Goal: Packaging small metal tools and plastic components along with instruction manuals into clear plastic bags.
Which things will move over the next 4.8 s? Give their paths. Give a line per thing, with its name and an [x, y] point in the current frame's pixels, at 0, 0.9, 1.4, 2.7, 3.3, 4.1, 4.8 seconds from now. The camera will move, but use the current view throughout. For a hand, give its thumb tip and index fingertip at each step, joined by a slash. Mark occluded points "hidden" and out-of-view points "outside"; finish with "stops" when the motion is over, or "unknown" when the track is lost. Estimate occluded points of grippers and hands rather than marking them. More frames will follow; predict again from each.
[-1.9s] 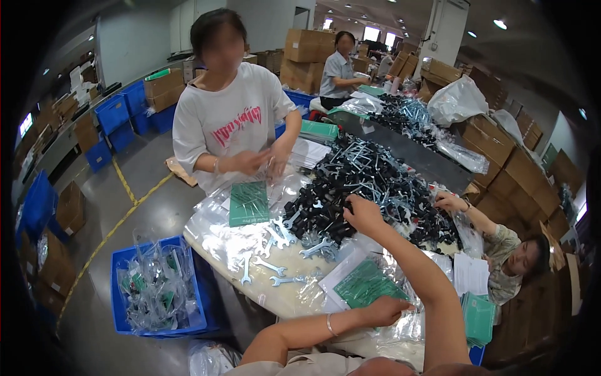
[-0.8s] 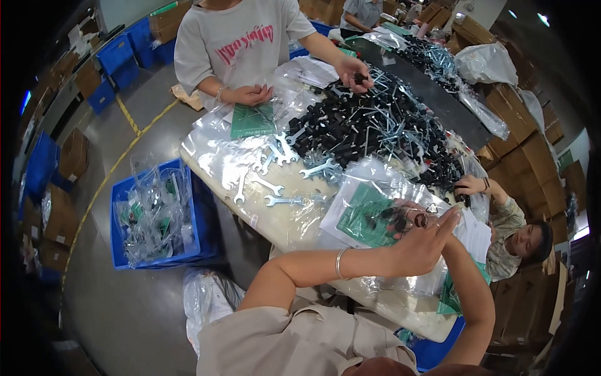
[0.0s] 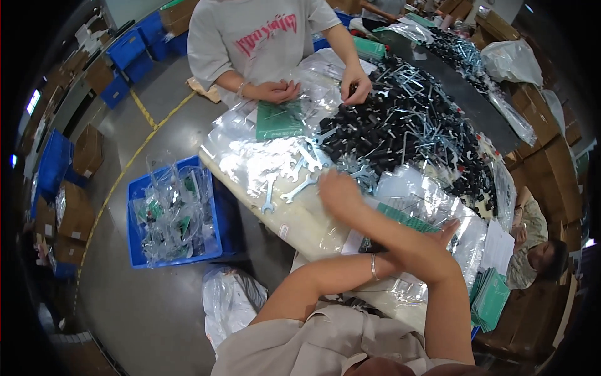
clear plastic bag with green manual: [404, 221] [424, 237] [448, 242] [425, 228] [423, 231] [408, 248] [429, 263]
handful of black plastic knobs: hidden [380, 239] [380, 239] [380, 239] [380, 239] [380, 239] [394, 251]
small silver wrench: [324, 188] [350, 170] hidden hidden hidden [468, 264] hidden
silver hex key: hidden hidden [432, 136] hidden hidden [484, 250] hidden
small red-capped bottle: hidden hidden hidden hidden [441, 184] [455, 240] hidden
left hand: [448, 256]/[455, 225] [432, 248]/[446, 225] [427, 251]/[446, 227] [434, 254]/[450, 231] [436, 254]/[452, 233] [443, 238]/[452, 212] [457, 255]/[486, 216]
right hand: [328, 191]/[327, 184] [358, 182]/[360, 171] [436, 145]/[438, 138] [470, 186]/[472, 172] [440, 184]/[448, 176] [462, 249]/[459, 257] [447, 225]/[437, 222]

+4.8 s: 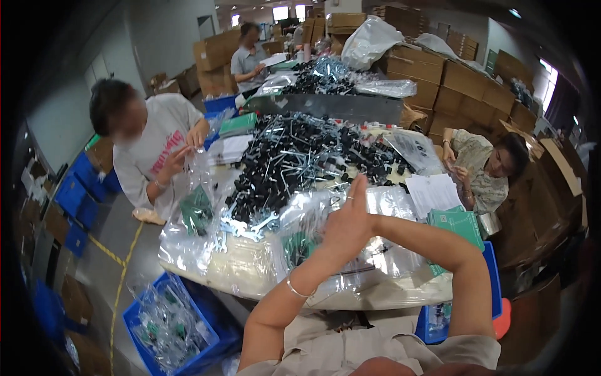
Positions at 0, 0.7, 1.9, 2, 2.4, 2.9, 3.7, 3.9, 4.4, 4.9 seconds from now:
clear plastic bag with green manual: [310, 240] [229, 191] [477, 286] [463, 299] [463, 299] hidden hidden hidden hidden hidden
stack of clear plastic bags: [362, 230] [362, 230] [362, 230] [362, 230] [350, 235] [350, 235] [350, 238] [349, 243] [365, 228] [373, 252]
left hand: [364, 223]/[358, 178] [350, 125]/[340, 66] [336, 248]/[340, 238] [343, 255]/[343, 243] [401, 254]/[388, 239] [382, 255]/[382, 249] [351, 224]/[334, 187] [349, 227]/[341, 192] [337, 271]/[354, 262] [335, 263]/[356, 244]
right hand: [339, 208]/[338, 212] [377, 178]/[369, 167] [460, 310]/[460, 309] [437, 322]/[439, 318] [471, 299]/[467, 302] [398, 242]/[400, 233] [366, 210]/[371, 185] [380, 219]/[381, 203] [393, 199]/[380, 201] [381, 249]/[377, 244]

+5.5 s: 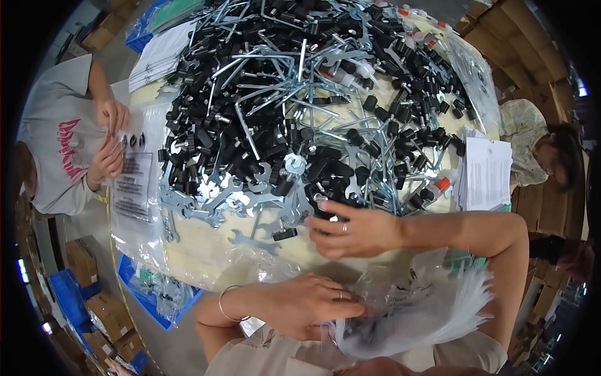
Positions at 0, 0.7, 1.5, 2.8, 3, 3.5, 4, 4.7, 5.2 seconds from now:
stack of clear plastic bags: [404, 315] [400, 308] [394, 306] [387, 269] [414, 327] [421, 290] [424, 329] [404, 309] [354, 268]
pile of black knobs and metal tools: [305, 113] [295, 98] [291, 80] [309, 75] [321, 73] [303, 64] [316, 80] [322, 73] [325, 62]
left hand: [325, 333]/[368, 310] [329, 330]/[367, 308] [329, 325]/[363, 309] [320, 274]/[358, 261] [318, 327]/[367, 343] [331, 311]/[366, 309] [323, 335]/[370, 347] [340, 296]/[379, 293] [336, 217]/[359, 197]
right hand: [341, 247]/[325, 242] [379, 90]/[373, 63] [316, 158]/[309, 155] [388, 137]/[361, 124] [439, 197]/[418, 184] [377, 153]/[371, 141] [397, 228]/[379, 208] [363, 206]/[346, 196] [401, 218]/[395, 196]

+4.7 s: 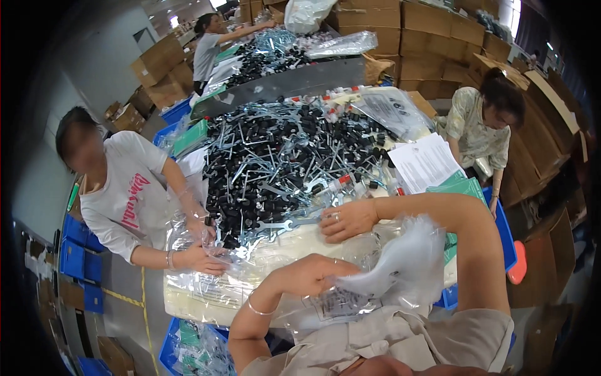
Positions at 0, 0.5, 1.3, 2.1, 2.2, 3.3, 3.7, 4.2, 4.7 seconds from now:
stack of clear plastic bags: [380, 273] [348, 269] [332, 266] stops
clear plastic bag with warning print: hidden hidden [338, 266] [351, 263] [350, 263] [332, 269] stops
left hand: [330, 282]/[357, 270] [324, 246]/[336, 229] [357, 263]/[349, 262] [355, 268]/[349, 248] [354, 268]/[347, 249] [329, 261]/[328, 263] [332, 274]/[340, 249] [326, 267]/[347, 250] [339, 268]/[354, 257]
right hand: [337, 231]/[321, 228] [354, 220]/[341, 208] [373, 267]/[374, 247] [370, 272]/[368, 275] [367, 271]/[366, 275] [363, 283]/[366, 283] [372, 278]/[376, 282] [449, 247]/[453, 222] [463, 222]/[463, 220]

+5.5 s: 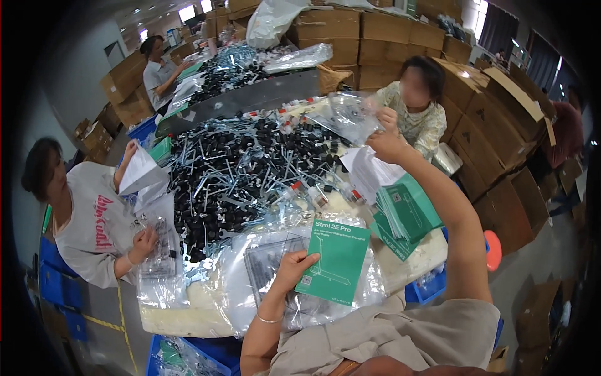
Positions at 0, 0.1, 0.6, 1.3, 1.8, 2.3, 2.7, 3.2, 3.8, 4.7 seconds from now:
green instruction manual: [333, 261] [333, 259] [333, 252] [313, 236] [314, 237] [342, 207] [355, 259] [343, 268] [288, 283] [252, 295]
white instruction sheet: [369, 169] [370, 170] [374, 169] [353, 216] [335, 235] [359, 201] [362, 245] [362, 262] [286, 281] [267, 261]
small red-capped bottle: [349, 193] [349, 193] [349, 193] [349, 193] [349, 193] [349, 193] [349, 193] [349, 193] [349, 193] [326, 180]
left hand: [316, 256]/[320, 260] [315, 255]/[319, 258] [314, 253]/[318, 251] [295, 240]/[302, 244] [288, 236]/[299, 240] [298, 252]/[293, 239] [298, 280]/[307, 244] [316, 282]/[317, 243] [346, 290]/[346, 246] [313, 265]/[307, 236]
right hand: [375, 153]/[370, 149] [377, 151]/[371, 146] [381, 149]/[381, 147] [362, 208]/[364, 206] [348, 230]/[338, 232] [371, 228]/[374, 220] [385, 248]/[376, 240] [364, 266]/[365, 269] [325, 273]/[319, 271] [325, 188]/[328, 175]

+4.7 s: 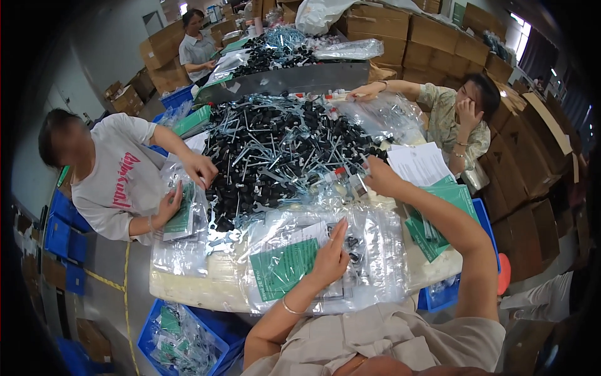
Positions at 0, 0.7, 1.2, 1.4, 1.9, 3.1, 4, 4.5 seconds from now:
small red-capped bottle: [368, 171] hidden hidden hidden hidden [369, 228] [323, 239] [278, 267]
small red-capped bottle: [358, 186] hidden hidden hidden hidden [372, 233] [329, 250] [294, 271]
small silver wrench: hidden hidden hidden hidden [365, 154] [373, 232] [294, 254] [259, 261]
left hand: [342, 252]/[344, 222] [342, 250]/[345, 221] [343, 250]/[347, 222] [343, 249]/[346, 222] [344, 248]/[347, 221] [353, 248]/[353, 210] [375, 266]/[376, 223] [343, 245]/[332, 210]
right hand: [366, 179]/[370, 167] [382, 186]/[380, 172] [391, 177]/[387, 160] [386, 162]/[379, 141] [369, 168]/[368, 146] [369, 253]/[365, 235] [349, 255]/[334, 242] [354, 234]/[349, 235]

